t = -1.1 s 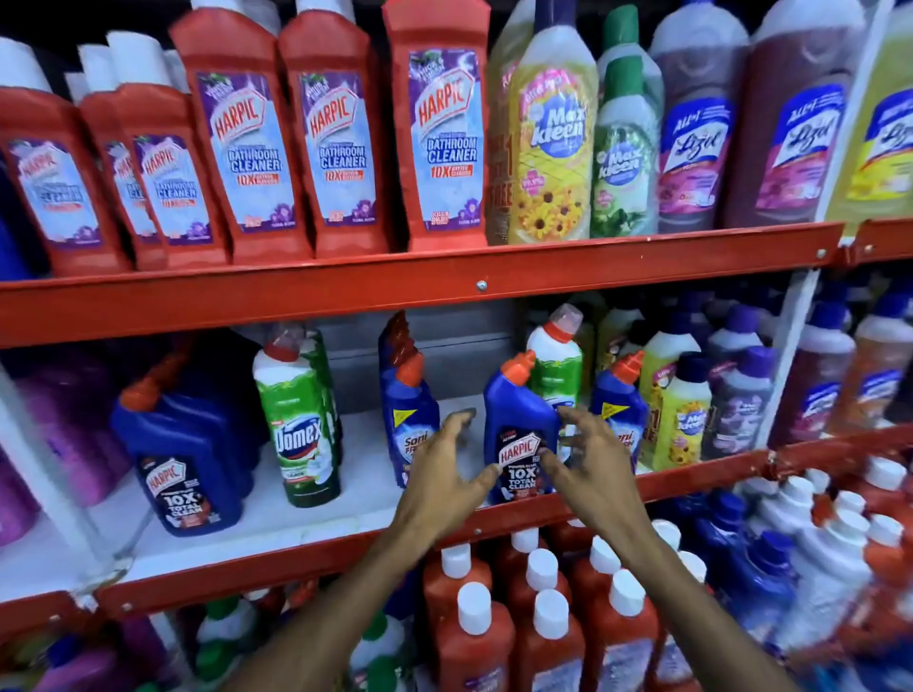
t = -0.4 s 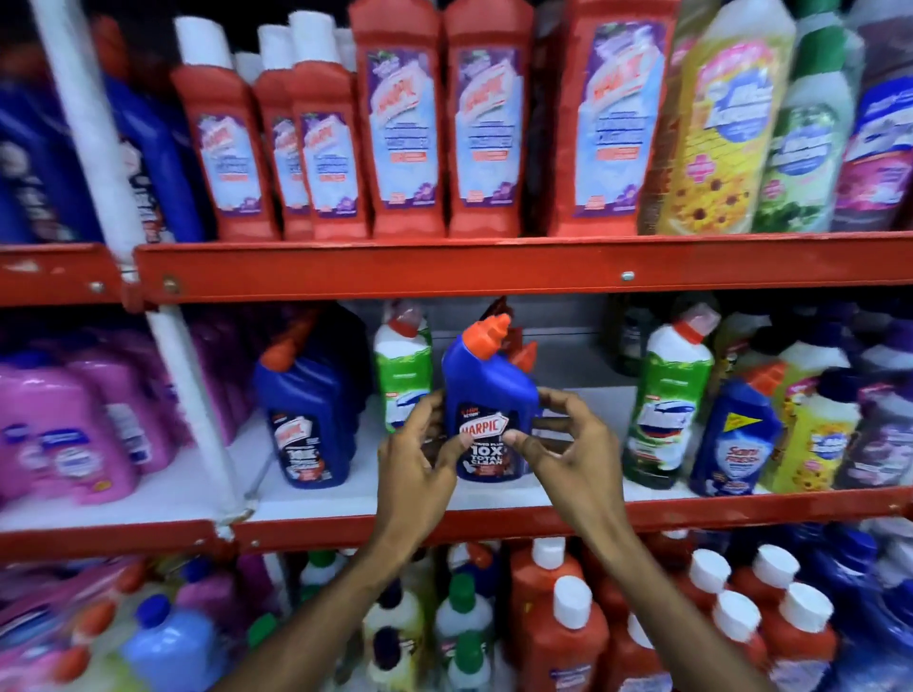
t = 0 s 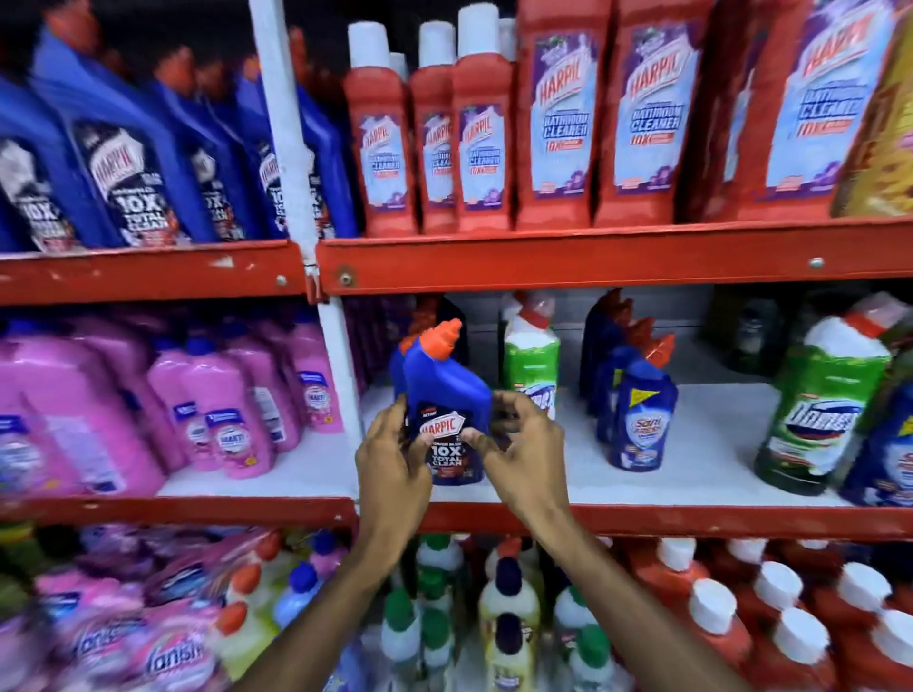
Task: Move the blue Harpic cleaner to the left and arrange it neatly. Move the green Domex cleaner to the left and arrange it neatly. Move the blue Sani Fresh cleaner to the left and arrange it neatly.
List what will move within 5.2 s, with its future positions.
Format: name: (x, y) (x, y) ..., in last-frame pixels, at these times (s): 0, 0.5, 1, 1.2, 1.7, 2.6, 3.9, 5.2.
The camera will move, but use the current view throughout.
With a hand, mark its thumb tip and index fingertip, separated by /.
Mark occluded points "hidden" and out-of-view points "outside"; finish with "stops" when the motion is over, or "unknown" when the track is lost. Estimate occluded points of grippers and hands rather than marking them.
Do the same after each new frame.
blue Harpic toilet cleaner bottle: (447, 410) (426, 424) (421, 431) stops
green Domex cleaner bottle: (825, 404) (825, 404) (825, 404) (825, 404) (824, 396) (578, 392) (543, 406) (543, 406)
blue Sani Fresh cleaner bottle: (887, 449) (887, 449) (887, 449) (887, 449) (887, 449) (887, 449) (887, 449) (654, 421)
left hand: (420, 440)/(414, 391) (406, 453)/(387, 408) (584, 462)/(575, 390) (680, 471)/(686, 396) (806, 453)/(775, 393) (566, 450)/(554, 394) (801, 509)/(804, 424) (651, 457)/(638, 421)
right hand: (465, 435)/(481, 401) (451, 449)/(472, 410) (647, 465)/(671, 390) (746, 463)/(787, 402) (843, 457)/(857, 420) (606, 438)/(606, 408) (884, 505)/(908, 436) (679, 461)/(673, 425)

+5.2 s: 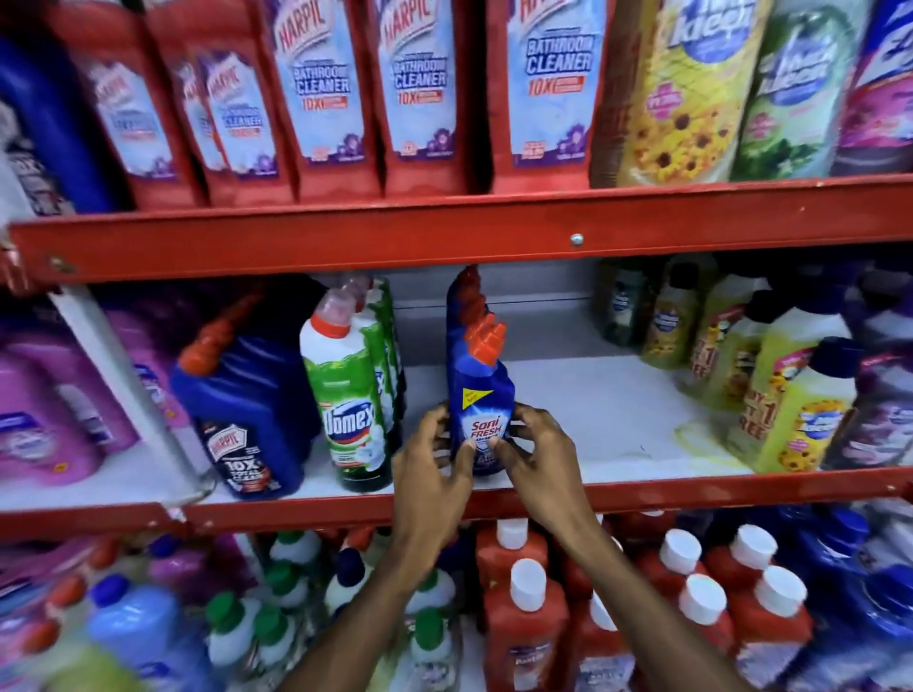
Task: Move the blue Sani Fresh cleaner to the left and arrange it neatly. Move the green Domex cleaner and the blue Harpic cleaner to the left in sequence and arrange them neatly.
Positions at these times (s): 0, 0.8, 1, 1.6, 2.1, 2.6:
left hand: (467, 443)/(456, 406) (475, 452)/(458, 415) (450, 453)/(433, 417) (344, 468)/(331, 429) (335, 475)/(319, 432) (235, 478)/(205, 435)
right hand: (499, 444)/(498, 407) (497, 449)/(500, 420) (508, 446)/(529, 410) (388, 461)/(386, 432) (389, 455)/(404, 427) (280, 472)/(287, 442)

